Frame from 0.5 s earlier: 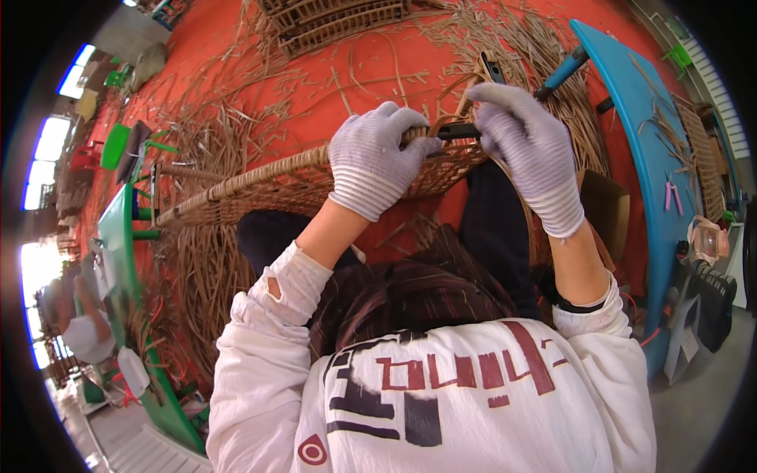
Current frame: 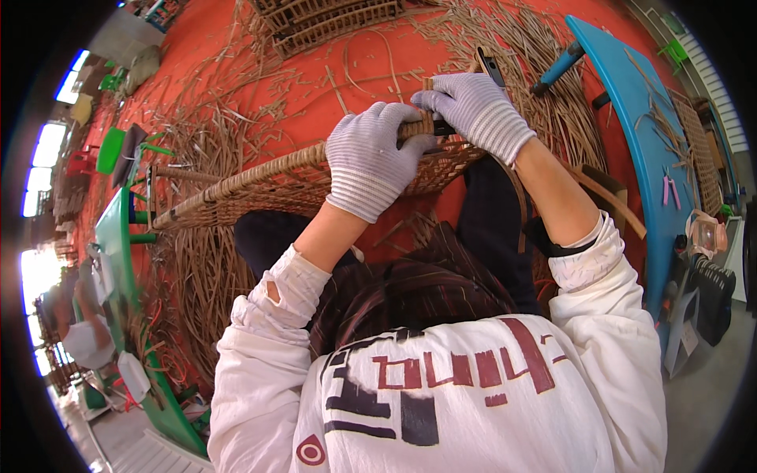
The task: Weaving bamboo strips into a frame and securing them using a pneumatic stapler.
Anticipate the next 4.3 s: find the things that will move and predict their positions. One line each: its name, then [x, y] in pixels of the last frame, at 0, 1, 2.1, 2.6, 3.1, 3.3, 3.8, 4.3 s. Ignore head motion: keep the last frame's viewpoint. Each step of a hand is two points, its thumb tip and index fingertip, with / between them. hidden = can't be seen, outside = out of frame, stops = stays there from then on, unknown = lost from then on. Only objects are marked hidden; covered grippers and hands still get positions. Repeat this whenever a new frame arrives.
woven bamboo frame panel: [315, 183] [352, 173] [366, 167] [357, 173] [387, 172] [385, 175] [387, 168] [360, 175]
gray pneumatic stapler: [680, 251] [680, 251] [680, 251] [680, 251] [680, 251] [680, 251] [686, 256] [725, 249]
left hand: [431, 140]/[413, 120] [429, 115]/[410, 124] [425, 114]/[408, 125] [426, 115]/[408, 122] [405, 109]/[387, 119] [389, 104]/[379, 112] [404, 117]/[384, 126] [435, 116]/[422, 124]
right hand: [415, 96]/[430, 102] [425, 104]/[420, 101] [606, 164]/[603, 152] [489, 200]/[492, 158] [617, 182]/[624, 172] [660, 221]/[668, 218] [665, 264]/[678, 264] [724, 262]/[721, 262]

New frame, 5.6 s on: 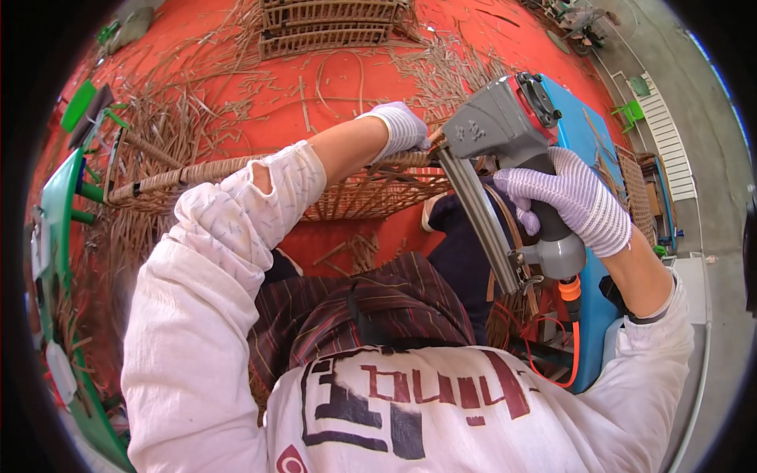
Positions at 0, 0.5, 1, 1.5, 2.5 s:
gray pneumatic stapler: [509, 154] [504, 153] [502, 154] [520, 180] [462, 220]
left hand: [426, 152]/[407, 148] [411, 146]/[405, 144] [423, 147]/[409, 140] [412, 145]/[409, 139] [412, 137]/[407, 131]
right hand: [503, 177]/[515, 195] [496, 176]/[511, 196] [496, 179]/[505, 192] [510, 224]/[516, 189] [498, 239]/[473, 204]

